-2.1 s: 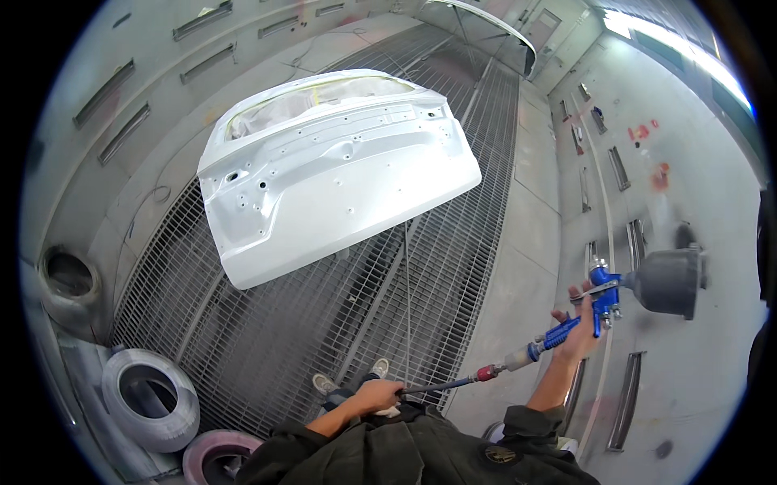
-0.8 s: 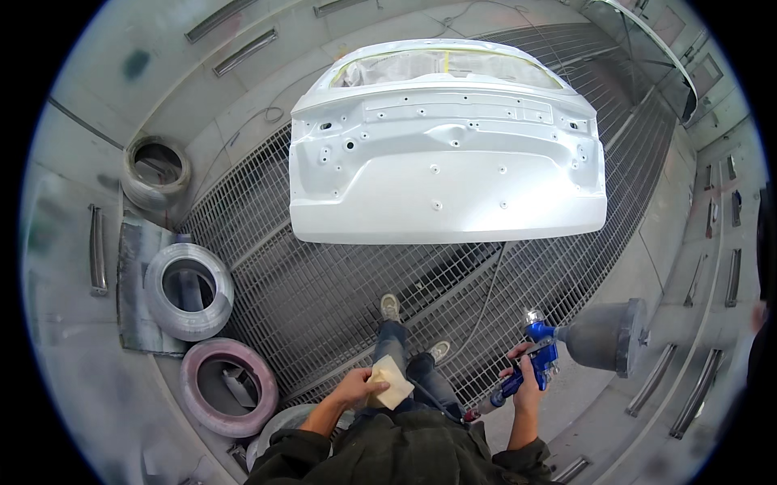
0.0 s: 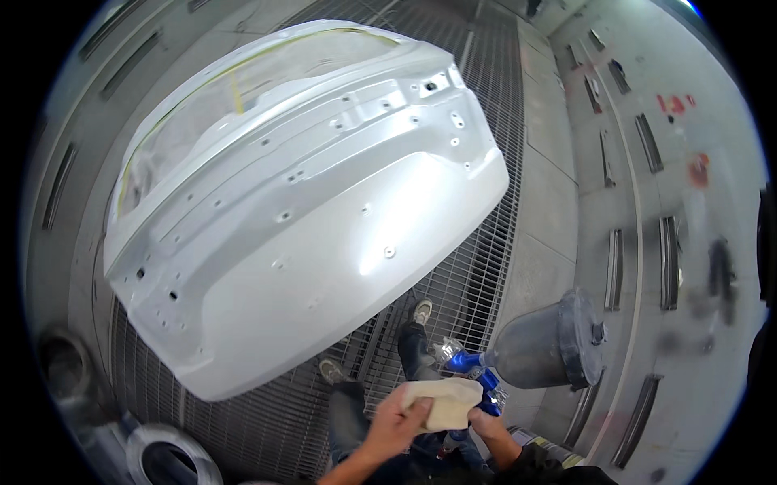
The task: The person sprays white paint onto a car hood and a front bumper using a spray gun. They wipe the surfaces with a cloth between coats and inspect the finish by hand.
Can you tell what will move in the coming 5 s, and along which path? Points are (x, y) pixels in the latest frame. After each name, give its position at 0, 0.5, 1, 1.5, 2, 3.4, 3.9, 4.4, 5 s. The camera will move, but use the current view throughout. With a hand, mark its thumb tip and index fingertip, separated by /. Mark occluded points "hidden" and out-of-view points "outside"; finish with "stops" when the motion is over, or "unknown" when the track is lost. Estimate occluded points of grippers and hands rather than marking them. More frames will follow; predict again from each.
blue spray gun with grey cup: (504, 359) (540, 324) (550, 311) (551, 302) (553, 303) (548, 228) (551, 184) (584, 152) (565, 153)
beige wiping cloth: (442, 403) (494, 353) (511, 334) (515, 325) (516, 325) (466, 331) (431, 376) (459, 374) (484, 390)
black air hose: (456, 426) (457, 375) (466, 341) (466, 330) (463, 326) hidden (531, 342) (578, 307) (541, 286)
left hand: (421, 403)/(422, 392) (500, 291)/(496, 276) (469, 199)/(474, 175) (467, 198)/(473, 172) (468, 197)/(472, 173) (462, 334)/(460, 330) (425, 383)/(416, 369) (458, 385)/(442, 375) (486, 402)/(476, 388)
right hand: (460, 411)/(457, 382) (502, 344)/(496, 342) (528, 323)/(517, 325) (532, 316)/(520, 317) (532, 315)/(520, 318) (533, 248)/(529, 244) (544, 212)/(539, 206) (578, 179)/(572, 171) (567, 195)/(557, 187)

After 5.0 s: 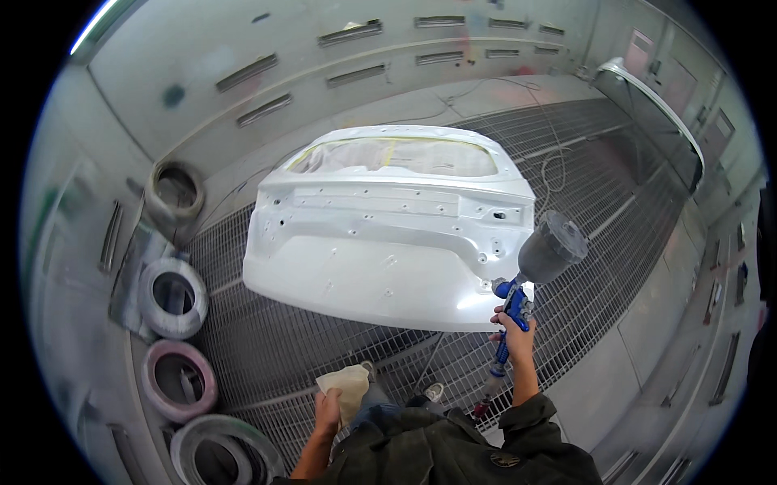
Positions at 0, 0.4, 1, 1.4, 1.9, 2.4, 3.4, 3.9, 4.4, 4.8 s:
blue spray gun with grey cup: (522, 283) (447, 284) (320, 297) (340, 291) (495, 302) (544, 325) (544, 330) (542, 324) (525, 313) (492, 303)
beige wiping cloth: (346, 388) (329, 380) (275, 379) (271, 367) (303, 352) (321, 354) (320, 355) (317, 355) stops
black air hose: (431, 359) (390, 361) (313, 368) (327, 361) (381, 358) (400, 361) (408, 362) (405, 361) stops
left hand: (337, 390)/(345, 383) (320, 383)/(327, 377) (269, 382)/(277, 376) (263, 369)/(271, 362) (292, 352)/(297, 348) (309, 353)/(314, 349) (310, 354)/(314, 349) (308, 354)/(313, 347) (304, 355)/(309, 347) (301, 355)/(306, 348)
right hand: (502, 314)/(501, 307) (436, 313)/(433, 314) (318, 326)/(320, 325) (333, 324)/(336, 322) (469, 330)/(471, 328) (518, 344)/(520, 340) (518, 349)/(521, 347) (510, 344)/(524, 343) (493, 337)/(497, 332) (467, 333)/(468, 328)

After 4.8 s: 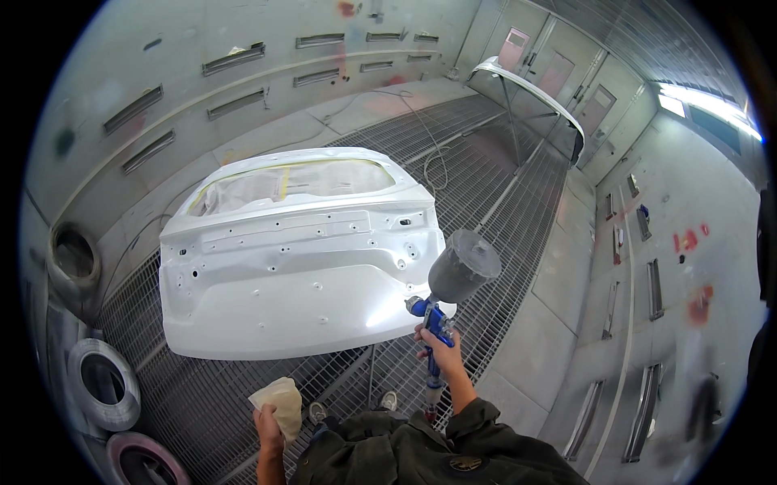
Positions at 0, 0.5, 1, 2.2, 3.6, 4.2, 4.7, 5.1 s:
blue spray gun with grey cup: (437, 298) (455, 310) (495, 329) (494, 327) (485, 308) (458, 343) (377, 385) (284, 383)
beige wiping cloth: (280, 404) (289, 404) (289, 402) (295, 399) (341, 427) (295, 437) (207, 442) (215, 464)
black air hose: (371, 376) (367, 374) (375, 372) (391, 377) (443, 405) (385, 380) (312, 399) (271, 436)
left hand: (270, 406)/(269, 398) (279, 405)/(277, 400) (279, 402)/(278, 397) (286, 399)/(286, 390) (336, 430)/(329, 425) (286, 440)/(289, 434) (200, 442)/(205, 436) (207, 466)/(212, 460)
right hand: (424, 331)/(422, 327) (440, 341)/(439, 337) (478, 349)/(478, 347) (478, 345)/(477, 344) (475, 331)/(474, 324) (442, 366)/(441, 363) (363, 408)/(361, 408) (283, 408)/(282, 410)

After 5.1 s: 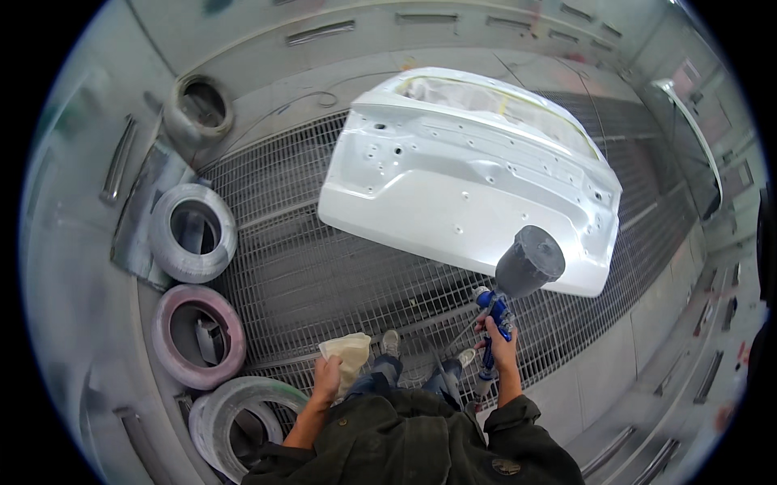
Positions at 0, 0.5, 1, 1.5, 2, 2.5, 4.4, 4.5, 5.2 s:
blue spray gun with grey cup: (504, 292) (453, 265) (498, 290) (543, 332) (575, 339) (543, 299) (335, 174) (331, 174) (361, 142)
beige wiping cloth: (347, 358) (327, 342) (344, 329) (351, 321) (354, 324) (357, 327) (280, 264) (272, 259) (254, 245)
black air hose: (455, 343) (429, 361) (460, 339) (482, 324) (476, 326) (469, 323) hidden hidden (351, 298)
left hand: (336, 358)/(344, 352) (318, 346)/(327, 339) (334, 332)/(339, 324) (342, 323)/(351, 314) (343, 325)/(351, 319) (345, 329)/(353, 323) (272, 262)/(279, 262) (265, 258)/(272, 257) (246, 244)/(256, 241)
right hand: (490, 317)/(483, 318) (448, 299)/(443, 301) (486, 317)/(479, 319) (526, 351)/(518, 350) (550, 356)/(547, 354) (520, 325)/(518, 322) (342, 210)/(349, 188) (338, 208)/(346, 186) (346, 170)/(358, 163)

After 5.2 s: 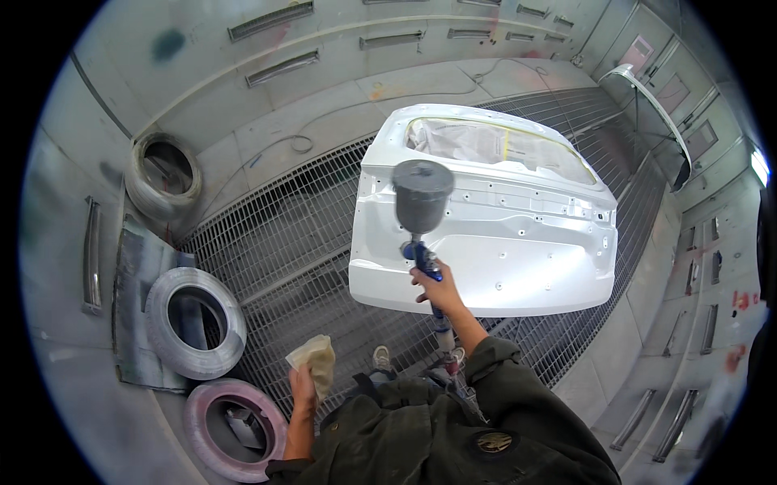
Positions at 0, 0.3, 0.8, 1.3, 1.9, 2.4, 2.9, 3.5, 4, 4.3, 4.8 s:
blue spray gun with grey cup: (418, 235) (465, 238) (435, 251) (434, 254) (495, 289) (461, 290) (419, 261) (532, 257) (601, 261) (623, 270) (636, 288)
beige wiping cloth: (314, 363) (323, 357) (324, 363) (326, 366) (348, 349) (333, 360) (321, 372) (357, 349) (458, 371) (453, 377) (471, 376)
black air hose: (459, 398) (474, 411) (478, 413) (476, 418) (492, 439) (476, 423) (497, 419) (520, 413) (567, 378) (564, 363) (556, 354)
left hand: (306, 364)/(313, 356) (314, 362)/(321, 354) (317, 368)/(321, 356) (318, 374)/(324, 362) (339, 355)/(347, 342) (326, 367)/(333, 354) (314, 378)/(320, 365) (354, 360)/(357, 340) (457, 381)/(454, 364) (452, 389)/(447, 375) (471, 388)/(465, 374)
right hand: (412, 272)/(416, 257) (451, 273)/(453, 268) (428, 285)/(430, 281) (429, 288)/(430, 285) (487, 314)/(481, 317) (456, 316)/(453, 319) (420, 294)/(421, 282) (522, 284)/(519, 281) (591, 280)/(588, 280) (612, 283)/(610, 282) (625, 296)/(626, 295)

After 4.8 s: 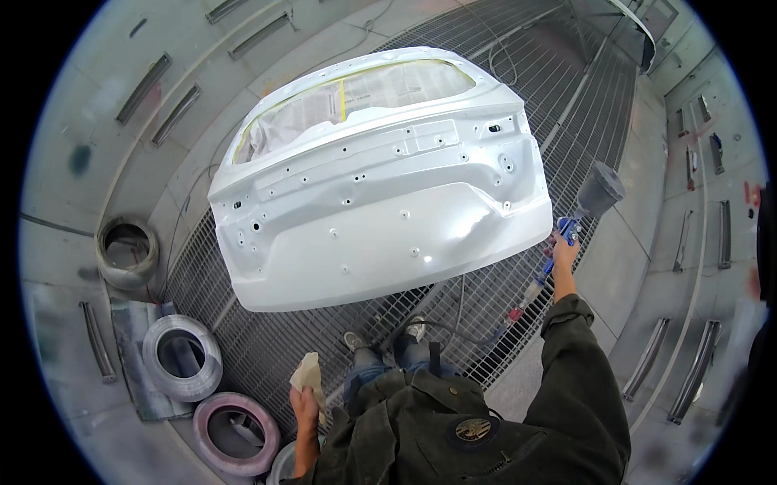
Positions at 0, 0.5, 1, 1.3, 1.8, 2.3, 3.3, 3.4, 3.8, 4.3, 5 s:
blue spray gun with grey cup: (575, 218) (554, 236) (492, 240) (425, 248) (299, 274) (246, 312) (442, 285) (470, 276) (546, 249) (579, 243) (573, 233)
beige wiping cloth: (308, 377) (310, 385) (304, 394) (288, 405) (263, 424) (262, 435) (310, 402) (331, 402) (337, 401) (346, 395) (348, 397)
black air hose: (455, 332) (441, 338) (426, 367) (390, 371) (333, 390) (305, 395) (459, 399) (466, 390) (476, 366) (484, 363) (490, 361)
left hand: (306, 389)/(305, 374) (309, 399)/(307, 381) (303, 408)/(299, 388) (289, 418)/(286, 399) (266, 436)/(261, 420) (264, 444)/(259, 430) (308, 413)/(306, 397) (329, 414)/(326, 396) (338, 414)/(332, 392) (347, 407)/(341, 386) (349, 409)/(343, 388)
right hand: (556, 234)/(561, 231) (537, 258)/(543, 251) (479, 271)/(485, 264) (417, 282)/(420, 275) (305, 307)/(307, 298) (259, 339)/(257, 323) (444, 318)/(444, 308) (467, 308)/(468, 299) (532, 276)/(538, 268) (563, 263)/(565, 258) (558, 257)/(559, 252)

